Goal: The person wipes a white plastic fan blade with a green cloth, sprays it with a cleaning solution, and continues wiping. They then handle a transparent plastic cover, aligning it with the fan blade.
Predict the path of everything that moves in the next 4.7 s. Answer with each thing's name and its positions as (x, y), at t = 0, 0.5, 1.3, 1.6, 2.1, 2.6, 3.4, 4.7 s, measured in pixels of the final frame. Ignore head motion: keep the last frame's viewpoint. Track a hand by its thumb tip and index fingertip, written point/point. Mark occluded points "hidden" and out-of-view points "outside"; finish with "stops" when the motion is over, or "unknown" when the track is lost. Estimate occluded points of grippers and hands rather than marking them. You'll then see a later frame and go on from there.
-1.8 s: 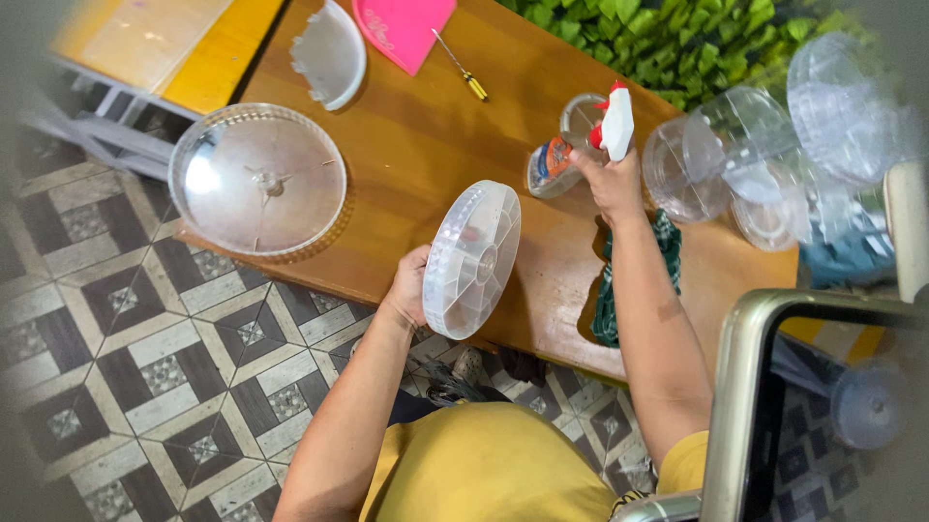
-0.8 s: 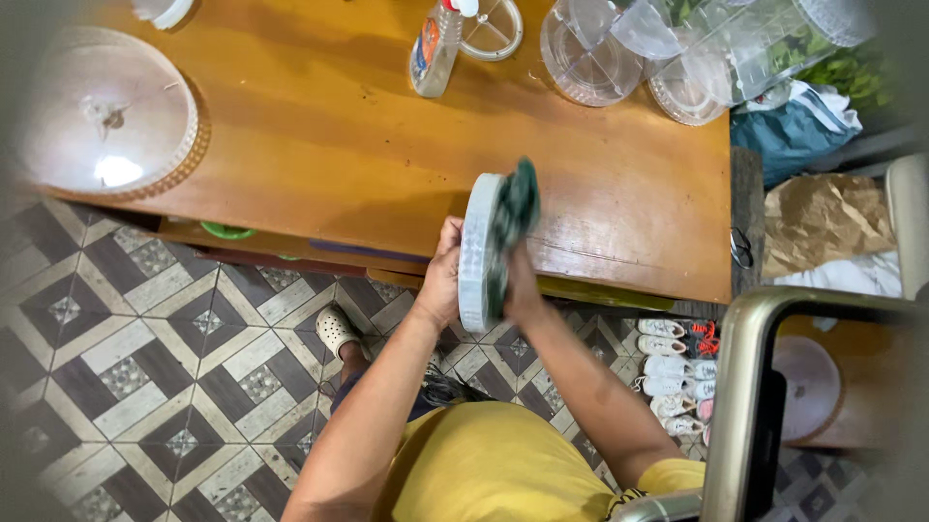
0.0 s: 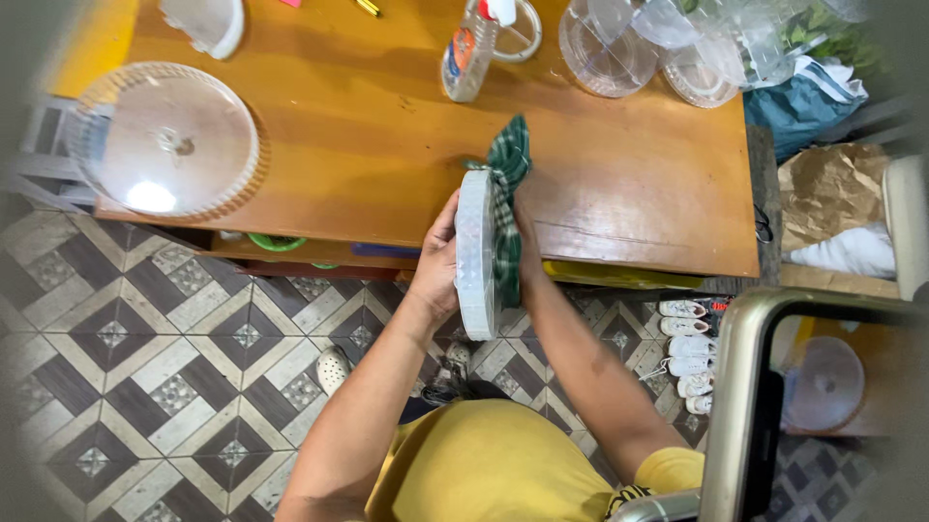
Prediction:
white round divided plastic tray: (476, 254) (468, 276) (472, 247) (468, 257) (436, 253) (432, 253) (461, 277) (602, 238)
green plaid cloth: (507, 207) (489, 187) (468, 287) (464, 219) (393, 201) (390, 226) (462, 246) (667, 216)
left hand: (475, 231)/(469, 191) (477, 257)/(477, 213) (466, 217)/(463, 179) (465, 232)/(463, 190) (423, 225)/(416, 186) (423, 222)/(414, 185) (473, 238)/(481, 202) (616, 205)/(625, 174)
right hand: (516, 204)/(494, 190) (510, 192)/(496, 179) (485, 298)/(458, 256) (491, 222)/(486, 182) (446, 198)/(430, 162) (441, 192)/(442, 155) (475, 297)/(462, 243) (619, 248)/(604, 222)

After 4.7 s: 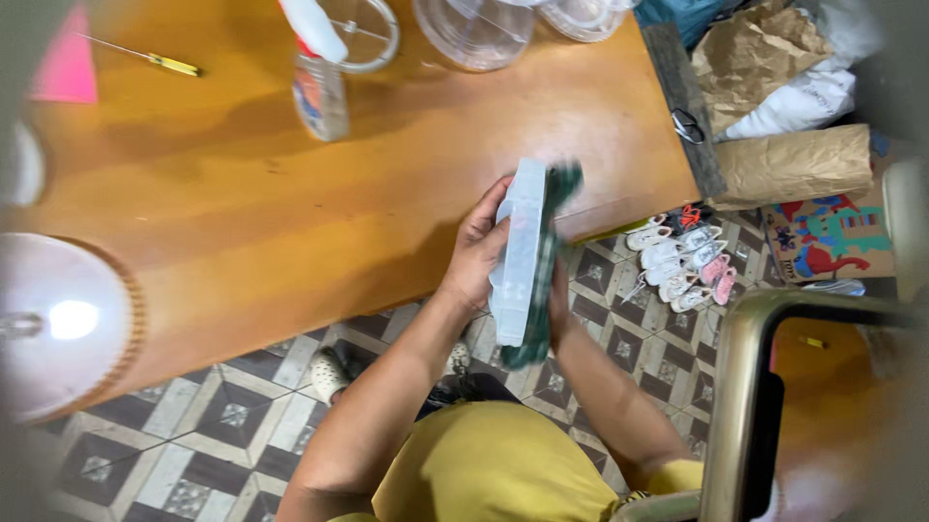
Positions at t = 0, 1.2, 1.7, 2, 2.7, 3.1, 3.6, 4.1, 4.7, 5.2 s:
white round divided plastic tray: (518, 252) (407, 264) (396, 265) (382, 241) (352, 254) (363, 281) (375, 310) (363, 275) (327, 286) (356, 307)
green plaid cloth: (544, 265) (446, 358) (420, 232) (398, 286) (389, 356) (280, 260) (325, 261) (406, 282) (322, 276) (342, 225)
left hand: (520, 216)/(521, 177) (395, 245)/(376, 194) (381, 230)/(368, 189) (373, 231)/(363, 188) (340, 230)/(331, 181) (377, 248)/(380, 218) (371, 241)/(375, 203) (358, 248)/(352, 200) (320, 253)/(317, 212) (355, 276)/(359, 233)
right hand: (545, 245)/(524, 220) (446, 289)/(409, 263) (405, 236)/(377, 203) (416, 266)/(398, 219) (370, 245)/(355, 218) (352, 330)/(327, 288) (343, 359)/(317, 321) (391, 222)/(366, 205) (328, 338)/(296, 311) (390, 227)/(372, 206)

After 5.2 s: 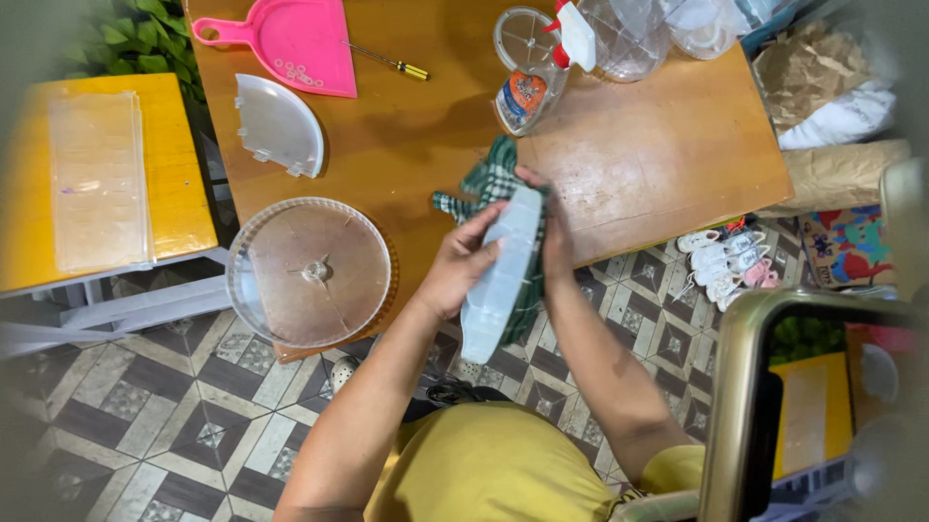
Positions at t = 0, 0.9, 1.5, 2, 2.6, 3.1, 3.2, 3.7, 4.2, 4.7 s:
white round divided plastic tray: (501, 273) (517, 254) (511, 227) (488, 217) (545, 198) (538, 195) (532, 173) (519, 198) (488, 167) (461, 175)
green plaid cloth: (498, 196) (511, 147) (533, 250) (530, 247) (581, 243) (565, 206) (551, 230) (568, 223) (536, 224) (523, 217)
left hand: (505, 244)/(507, 205) (518, 224)/(518, 189) (499, 197)/(488, 164) (475, 195)/(459, 169) (509, 214)/(472, 147) (492, 184)/(487, 166) (472, 169)/(465, 165) (485, 186)/(471, 156) (434, 178)/(434, 176) (393, 179)/(382, 162)
right hand: (550, 199)/(524, 181) (538, 203)/(547, 166) (538, 236)/(530, 192) (543, 249)/(522, 202) (608, 180)/(623, 144) (611, 194)/(618, 130) (614, 190)/(605, 154) (595, 149)/(579, 126) (564, 162)/(554, 152) (545, 176)/(530, 170)

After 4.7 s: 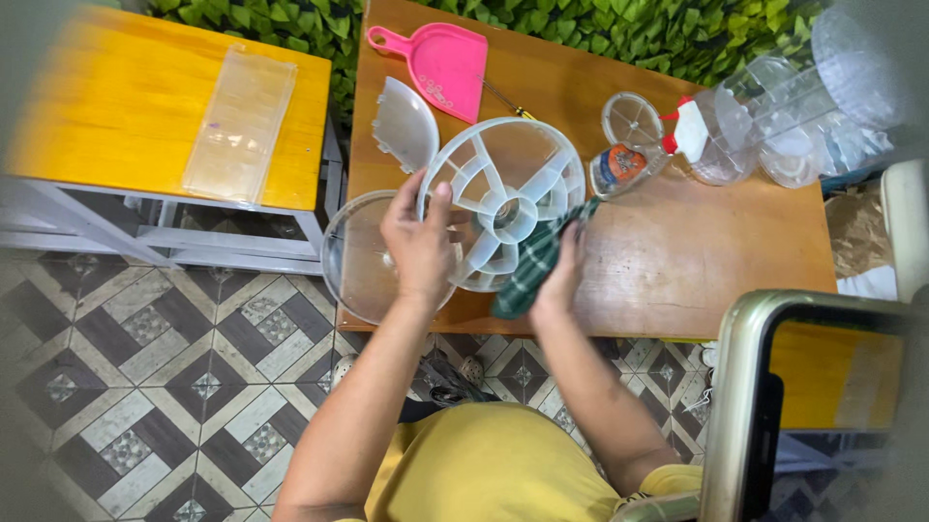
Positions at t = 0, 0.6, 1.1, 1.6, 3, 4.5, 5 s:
white round divided plastic tray: (502, 204) (505, 209) (519, 235) (503, 202) (563, 190) (604, 166) (604, 166)
green plaid cloth: (540, 260) (541, 265) (557, 283) (522, 278) (646, 199) stops
large clear round plastic cover: (389, 258) (389, 258) (389, 258) (389, 258) (418, 268) (515, 253) (542, 243)
left hand: (446, 190)/(438, 173) (452, 210)/(459, 200) (481, 201)/(483, 192) (449, 231)/(449, 219) (382, 256)/(358, 225) (455, 249)/(451, 229) (373, 245)/(367, 229)
right hand: (575, 226)/(560, 218) (578, 229)/(552, 215) (596, 221)/(572, 212) (564, 254)/(545, 238) (599, 223)/(601, 215) (624, 215)/(647, 201) (471, 217)/(471, 208)

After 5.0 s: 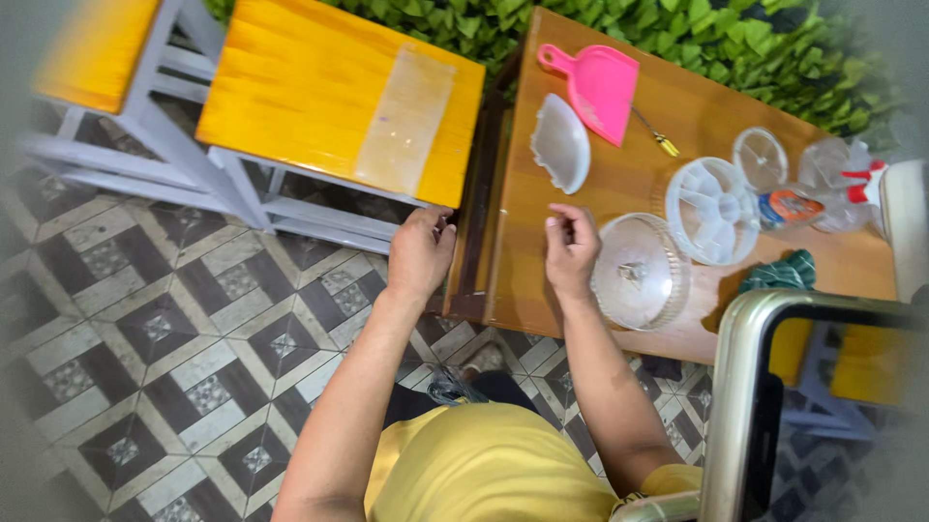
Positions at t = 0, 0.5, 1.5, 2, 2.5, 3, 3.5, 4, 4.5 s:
large clear round plastic cover: (637, 271) (637, 271) (637, 271) (637, 271) (637, 271) (637, 271) (637, 271) (637, 271) (585, 280)
clear slotted plastic panel: (405, 120) (405, 120) (405, 120) (343, 73) (425, 77) (528, 157) (641, 242) (666, 214) (630, 152)
left hand: (452, 227)/(449, 210) (354, 209)/(347, 191) (371, 180)/(347, 140) (364, 179)/(349, 151) (395, 68)/(396, 58) (495, 166)/(507, 160) (555, 228)/(559, 196) (598, 237)/(615, 221) (562, 222)/(557, 216)
right hand: (551, 219)/(553, 210) (408, 220)/(409, 202) (386, 204)/(411, 181) (399, 206)/(411, 188) (488, 203)/(495, 189) (604, 280)/(608, 272) (751, 324)/(695, 308) (657, 261)/(673, 246) (638, 297)/(651, 291)

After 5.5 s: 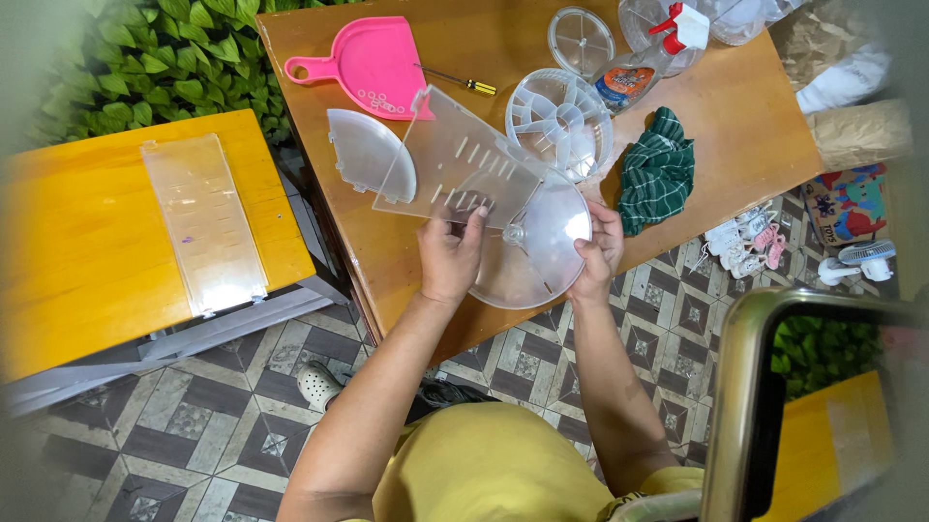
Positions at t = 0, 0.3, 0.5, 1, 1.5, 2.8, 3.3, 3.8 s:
large clear round plastic cover: (521, 236) (521, 233) (527, 225) (519, 223) (527, 228) (370, 265) (313, 263) (341, 284)
clear slotted plastic panel: (460, 162) (471, 205) (488, 250) (486, 244) (443, 192) (252, 242) (212, 297) (271, 270)
left hand: (480, 211)/(474, 204) (504, 231)/(503, 222) (516, 244)/(515, 220) (504, 239)/(513, 224) (490, 220)/(495, 214) (282, 288)/(250, 249) (268, 264)/(262, 261) (307, 216)/(304, 206)
right hand: (579, 243)/(588, 206) (579, 255)/(604, 216) (581, 263)/(606, 218) (572, 265)/(596, 217) (557, 272)/(585, 220) (383, 224)/(395, 215) (346, 228)/(344, 225) (433, 94)/(433, 85)

